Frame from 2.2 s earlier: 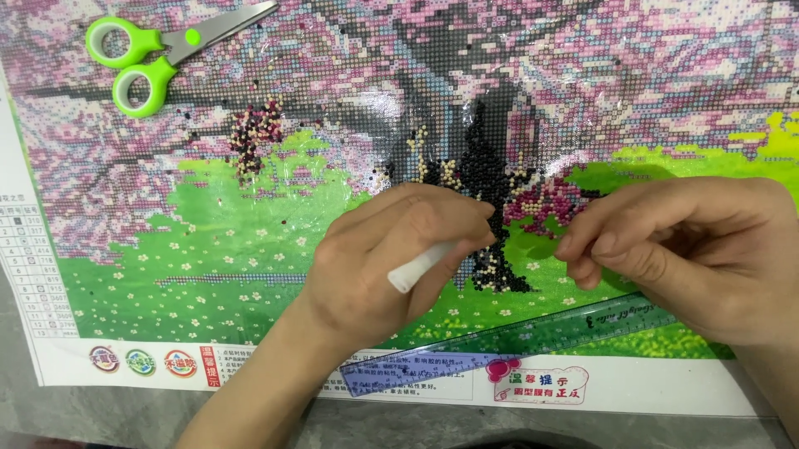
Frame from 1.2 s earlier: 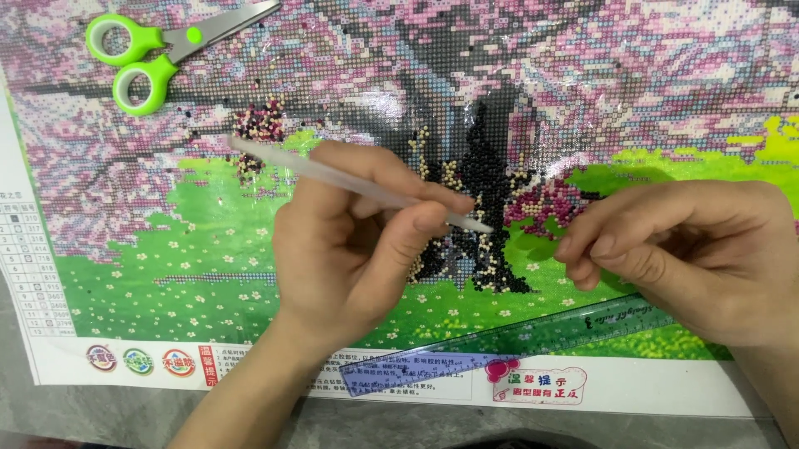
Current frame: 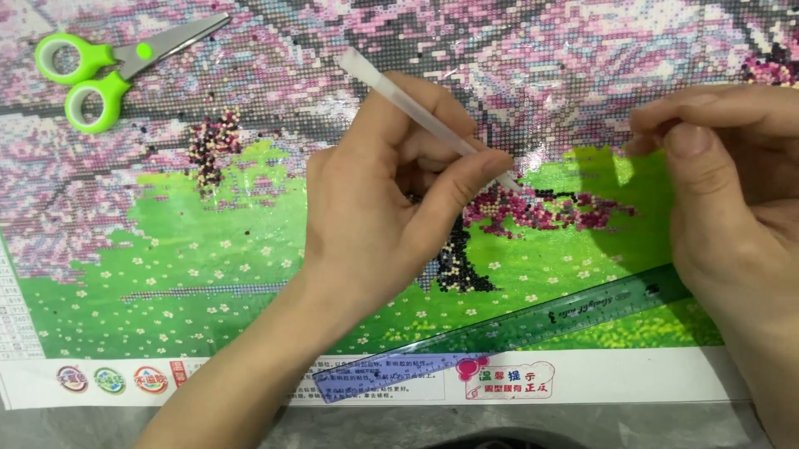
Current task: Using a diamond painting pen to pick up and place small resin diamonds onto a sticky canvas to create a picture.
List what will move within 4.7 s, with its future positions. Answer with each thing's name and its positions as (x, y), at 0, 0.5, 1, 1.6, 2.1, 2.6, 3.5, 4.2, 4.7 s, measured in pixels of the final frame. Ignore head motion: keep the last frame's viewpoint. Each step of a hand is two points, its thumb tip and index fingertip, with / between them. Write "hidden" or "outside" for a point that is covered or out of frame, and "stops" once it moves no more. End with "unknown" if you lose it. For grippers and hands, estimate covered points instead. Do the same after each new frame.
translucent white diamond painting pen: (431, 122) (452, 138) (472, 156) (479, 161) (536, 153) (560, 155) (566, 162) (568, 169) (572, 178)
small dark red wax piece: (668, 127) hidden hidden hidden (715, 66) (700, 72) (690, 78) stops
left hand: (501, 161)/(463, 133) (519, 171)/(473, 138) (536, 185)/(496, 160) (545, 188)/(502, 168) (615, 192)/(562, 154) (623, 191)/(591, 160) (625, 192)/(596, 164) (625, 196)/(597, 172) (630, 202)/(604, 182)
right hand: (681, 127)/(685, 112) (653, 124)/(655, 109) (642, 125)/(643, 109) (629, 116)/(623, 117) (721, 72)/(735, 37) (709, 75)/(714, 46) (706, 77)/(704, 48) (705, 80)/(692, 53) (701, 77)/(690, 54)

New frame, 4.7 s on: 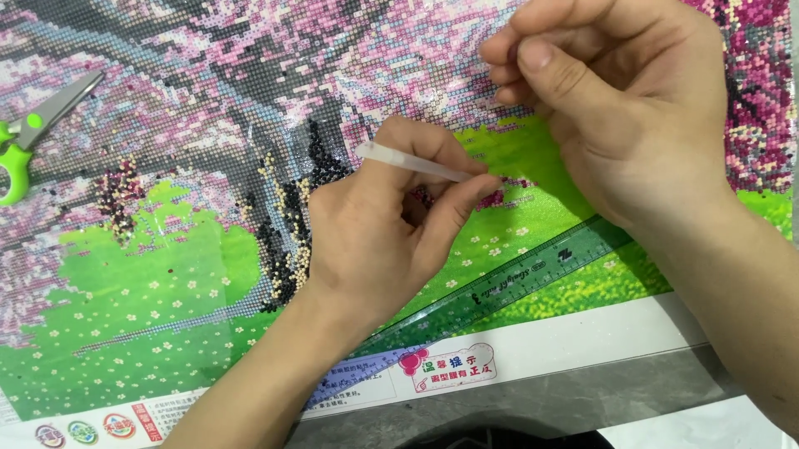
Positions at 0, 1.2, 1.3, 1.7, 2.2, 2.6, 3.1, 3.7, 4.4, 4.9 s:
translucent white diamond painting pen: (432, 167) (368, 158) (370, 158) (376, 162) (326, 107) hidden hidden hidden hidden hidden
green transparent ruler: (474, 299) (474, 299) (474, 299) (474, 299) (474, 299) (474, 299) (467, 277) (486, 310) (389, 197) (385, 190)
blue transparent triangle ruler: (342, 375) (342, 375) (342, 375) (342, 375) (342, 375) (342, 375) (400, 335) (422, 341) (385, 243) (431, 197)
left hand: (492, 179)/(459, 166) (444, 169)/(410, 153) (445, 172)/(411, 155) (450, 173)/(416, 160) (381, 161)/(345, 88) (457, 153)/(413, 63) (358, 340)/(356, 326) (396, 387)/(366, 347) (325, 327)/(308, 249) (389, 261)/(388, 259)
right hand: (524, 49)/(514, 29) (552, 165)/(524, 184) (550, 164)/(521, 184) (544, 170)/(510, 190) (580, 166)/(539, 135) (656, 56)/(552, 74) (622, 51)/(562, 57) (616, 56)/(547, 66) (515, 219)/(436, 201) (490, 201)/(457, 174)

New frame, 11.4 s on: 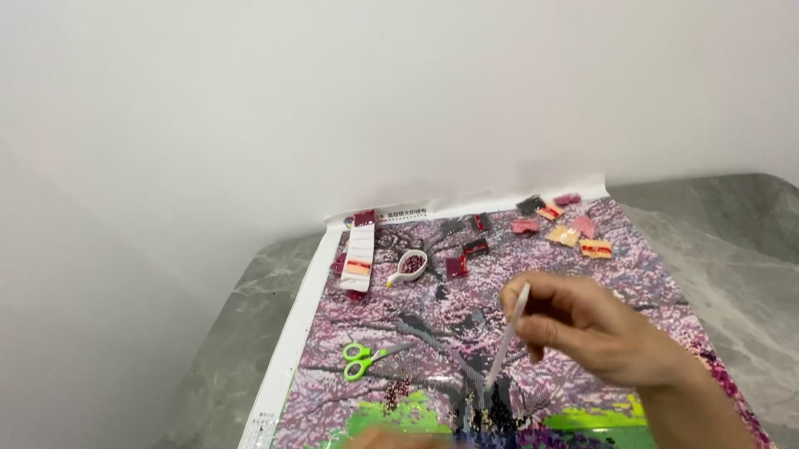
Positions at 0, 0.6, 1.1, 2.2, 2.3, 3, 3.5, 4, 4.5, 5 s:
translucent white diamond painting pen: (507, 337) (393, 350) (410, 330) (414, 332) (414, 330) (422, 335) (450, 350) (425, 334) (457, 345) (440, 345)
small dark red wax piece: hidden hidden (515, 346) (513, 338) (512, 337) hidden hidden hidden hidden (510, 315)
left hand: outside/(497, 421) (417, 352)/(428, 344) (436, 330)/(422, 327) (448, 333)/(431, 330) (449, 332)/(432, 330) (442, 333)/(427, 334) (458, 372)/(458, 376) (449, 341)/(442, 344) (476, 350)/(483, 358) (458, 362)/(445, 364)
right hand: (518, 328)/(516, 336) (533, 329)/(509, 287) (522, 349)/(496, 301) (519, 339)/(497, 298) (520, 335)/(497, 297) (514, 334)/(488, 302) (507, 340)/(493, 308) (496, 320)/(493, 299) (494, 315)/(496, 299) (507, 322)/(502, 310)

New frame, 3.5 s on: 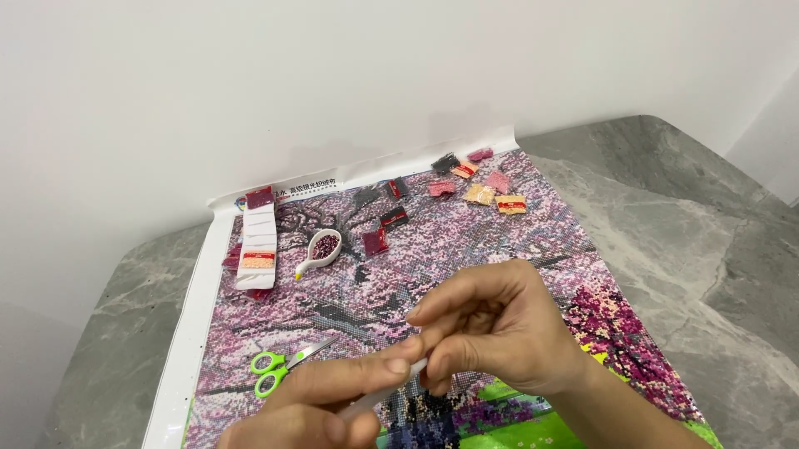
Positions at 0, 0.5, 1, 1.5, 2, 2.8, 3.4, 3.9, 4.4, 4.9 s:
translucent white diamond painting pen: (356, 407) (315, 399) (366, 396) (338, 413) (275, 429) (285, 388) (292, 401) (292, 400) (300, 417) (296, 422)
small dark red wax piece: hidden hidden hidden (434, 331) (434, 348) (437, 374) (443, 365) (444, 376) (451, 373) (453, 370)
left hand: (371, 438)/(370, 448) (350, 406)/(343, 403) (392, 398)/(403, 412) (366, 435)/(347, 444) (338, 412)/(311, 413) (331, 384)/(317, 373) (348, 395)/(330, 388) (360, 395)/(341, 394) (367, 398)/(355, 406) (374, 399)/(353, 414)
right hand: (433, 365)/(412, 321) (417, 339)/(411, 307) (415, 326)/(415, 306) (430, 342)/(424, 324) (429, 356)/(419, 340) (438, 381)/(427, 359) (446, 372)/(427, 354) (443, 389)/(427, 369) (456, 385)/(432, 374) (455, 386)/(430, 372)

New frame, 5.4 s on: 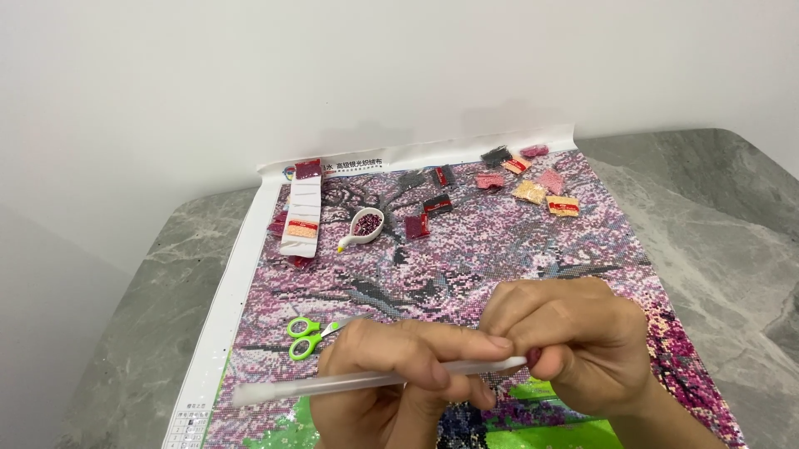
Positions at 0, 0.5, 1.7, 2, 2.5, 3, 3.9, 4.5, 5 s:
translucent white diamond painting pen: (380, 379) (379, 378) (411, 406) (412, 403) (373, 394) (373, 392) (386, 392) (390, 380) (391, 376)
small dark red wax piece: (533, 357) (531, 359) (529, 351) (525, 359) (519, 355) (516, 354) (530, 345) (533, 359) (532, 365)
left hand: (441, 375)/(432, 380) (446, 381)/(432, 381) (467, 379)/(468, 414) (474, 385)/(456, 407) (477, 388)/(443, 377) (481, 381)/(446, 369) (456, 370)/(463, 389) (475, 367)/(460, 385) (486, 379)/(457, 374)
right hand: (541, 366)/(502, 358) (538, 366)/(493, 358) (522, 356)/(498, 336) (514, 358)/(498, 338) (504, 360)/(492, 340) (499, 367)/(489, 350) (521, 355)/(525, 316) (516, 373)/(523, 334) (515, 377)/(518, 347)

